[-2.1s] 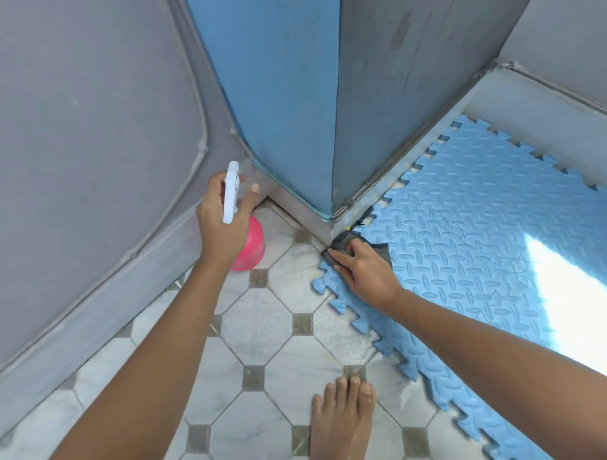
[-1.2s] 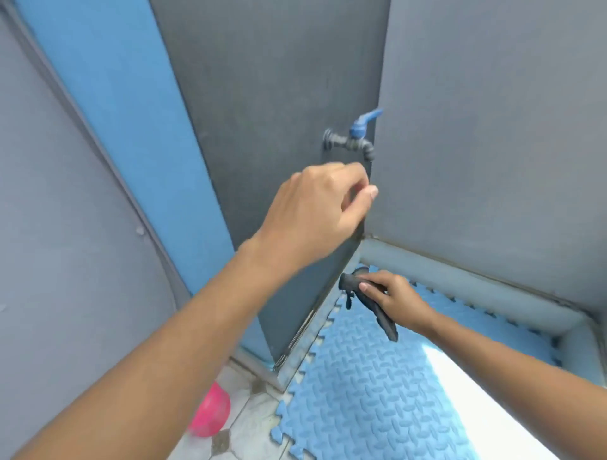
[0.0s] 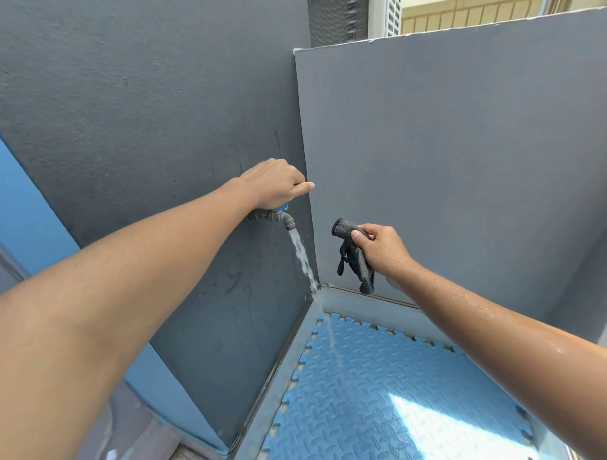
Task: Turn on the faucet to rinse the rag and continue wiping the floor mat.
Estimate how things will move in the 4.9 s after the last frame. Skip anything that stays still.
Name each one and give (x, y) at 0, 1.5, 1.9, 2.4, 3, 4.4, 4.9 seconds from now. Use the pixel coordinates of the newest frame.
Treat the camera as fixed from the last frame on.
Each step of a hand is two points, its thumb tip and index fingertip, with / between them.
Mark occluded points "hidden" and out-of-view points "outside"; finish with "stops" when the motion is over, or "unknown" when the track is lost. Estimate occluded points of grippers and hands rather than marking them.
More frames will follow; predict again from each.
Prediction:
dark gray and yellow rag: (354, 251) (377, 373) (349, 401) (460, 368) (406, 340) outside (506, 440)
left hand: (311, 180)/(281, 187) (317, 357)/(318, 348) (319, 380)/(317, 365) (322, 378)/(319, 363) (321, 379)/(315, 367) (312, 440)/(308, 415) (312, 439)/(308, 414)
right hand: (355, 231)/(347, 233) (372, 362)/(368, 361) (341, 413)/(341, 401) (444, 363)/(454, 360) (402, 349)/(404, 342) outside (505, 450)/(502, 432)

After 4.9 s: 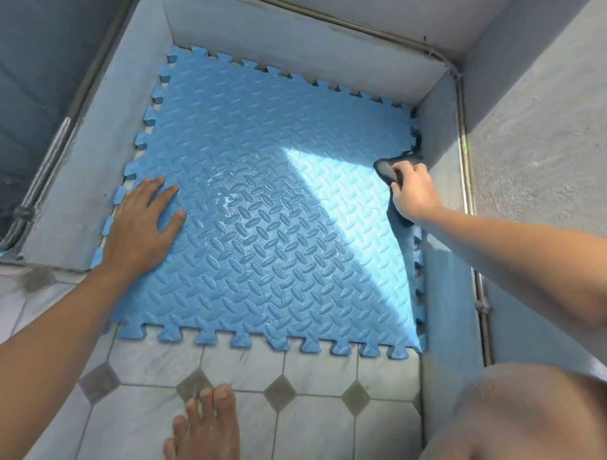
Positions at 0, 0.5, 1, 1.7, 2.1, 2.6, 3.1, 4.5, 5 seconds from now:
dark gray and yellow rag: (398, 175) (377, 326) (320, 156) (382, 105) (181, 58) (285, 85) (172, 297) (266, 220) (401, 122)
left hand: (180, 211)/(170, 186) (179, 210)/(169, 185) (182, 211)/(171, 187) (181, 211)/(173, 188) (182, 210)/(172, 187) (140, 272)/(130, 246) (81, 284)/(84, 258) (192, 204)/(180, 182) (196, 177)/(181, 153)
right hand: (395, 184)/(396, 170) (402, 329)/(391, 323) (307, 160)/(310, 148) (379, 113)/(383, 106) (164, 74)/(167, 68) (282, 99)/(283, 88) (196, 310)/(174, 309) (270, 244)/(258, 233) (394, 136)/(403, 125)

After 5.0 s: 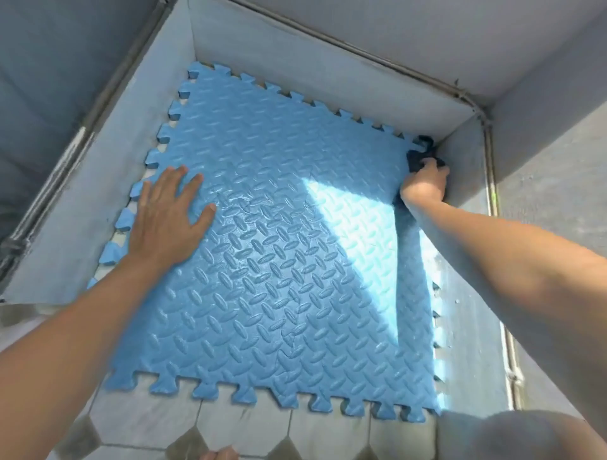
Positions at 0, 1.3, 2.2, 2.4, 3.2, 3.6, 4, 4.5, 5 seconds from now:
dark gray and yellow rag: (424, 161) (286, 334) (321, 319) (372, 192) (261, 123) (370, 186) (337, 278) (312, 227) (143, 353)
left hand: (210, 205)/(195, 177) (209, 204)/(194, 176) (210, 204)/(194, 178) (210, 204)/(193, 177) (208, 204)/(194, 177) (209, 204)/(194, 177) (201, 215)/(189, 189) (159, 286)/(149, 253) (59, 348)/(58, 366)
right hand: (416, 175)/(425, 164) (306, 341)/(285, 341) (336, 324)/(323, 315) (380, 208)/(377, 190) (282, 141)/(270, 130) (366, 205)/(359, 191) (347, 278)/(334, 268) (302, 230)/(300, 214) (195, 318)/(175, 311)

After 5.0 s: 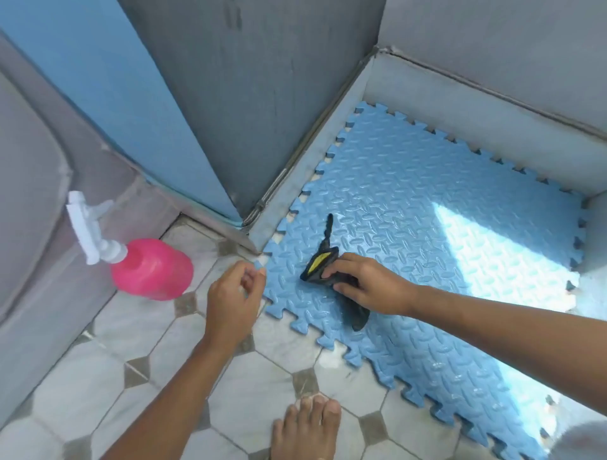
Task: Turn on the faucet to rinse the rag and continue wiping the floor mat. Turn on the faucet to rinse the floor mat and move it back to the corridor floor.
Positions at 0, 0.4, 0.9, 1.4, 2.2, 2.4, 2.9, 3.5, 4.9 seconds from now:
pink spray bottle: (144, 267) (148, 265) (108, 286) (122, 285) stops
dark gray and yellow rag: (337, 280) (195, 270) (164, 253) (189, 260) stops
blue foam floor mat: (432, 256) (432, 256) (432, 256) (430, 262) (426, 227) (406, 181) (378, 158) (360, 155) (337, 140)
left hand: (262, 272)/(257, 284) (183, 276)/(126, 250) (135, 296)/(117, 312) (285, 270)/(254, 258) (347, 130)/(323, 156) (346, 7)/(288, 66) outside outside outside
right hand: (337, 284)/(324, 275) (216, 271)/(207, 257) (188, 245)/(182, 233) (347, 242)/(335, 242) outside unknown

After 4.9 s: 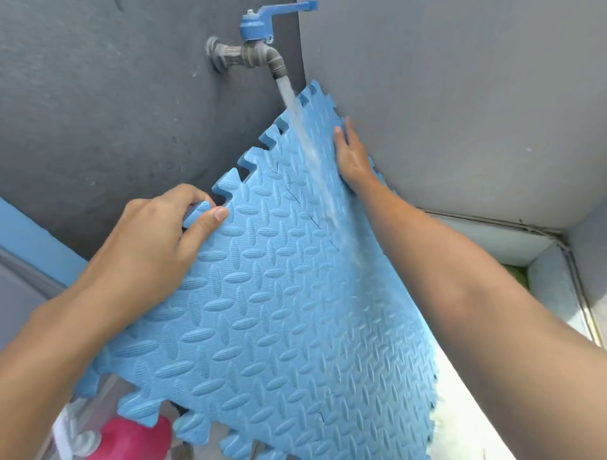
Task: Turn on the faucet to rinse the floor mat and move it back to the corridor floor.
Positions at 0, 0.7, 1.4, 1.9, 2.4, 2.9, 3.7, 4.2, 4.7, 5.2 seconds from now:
blue foam floor mat: (280, 294) (304, 285) (288, 300) (289, 301) (303, 288) (309, 299) (333, 311) (392, 340) outside hidden
left hand: (223, 205)/(216, 215) (221, 203)/(212, 213) (221, 206)/(214, 217) (220, 206)/(213, 215) (219, 204)/(211, 215) (218, 204)/(211, 214) (247, 234)/(217, 218) unknown
right hand: (336, 134)/(344, 128) (248, 257)/(282, 220) (393, 231)/(405, 231) (327, 140)/(339, 130) (336, 330)/(347, 294) outside/(309, 39) (311, 31)/(303, 52) outside unknown

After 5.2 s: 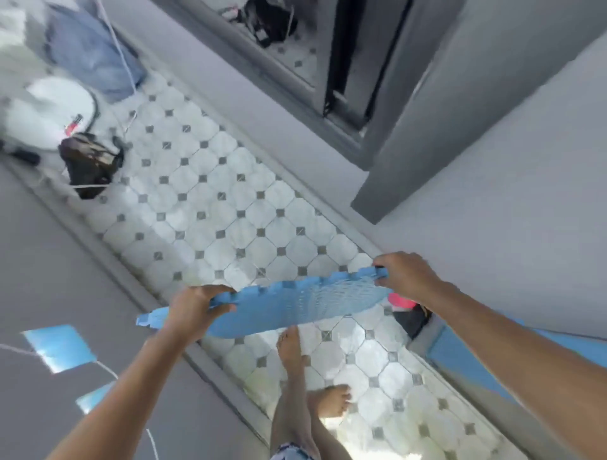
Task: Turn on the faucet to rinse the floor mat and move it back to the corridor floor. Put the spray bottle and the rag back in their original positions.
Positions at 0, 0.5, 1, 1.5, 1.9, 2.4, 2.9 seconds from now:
blue foam floor mat: (285, 304) (266, 276) (260, 266) (256, 255) stops
left hand: (233, 307)/(232, 296) (198, 273)/(191, 272) (184, 255)/(178, 250) (208, 246)/(192, 236) (301, 268)/(292, 252) (396, 311)/(393, 292) (411, 300)/(413, 292)
right hand: (378, 283)/(377, 274) (300, 218)/(300, 211) (265, 190)/(255, 181) (259, 203)/(250, 188) (332, 289)/(331, 283) (410, 337)/(406, 335) (386, 351)/(389, 344)

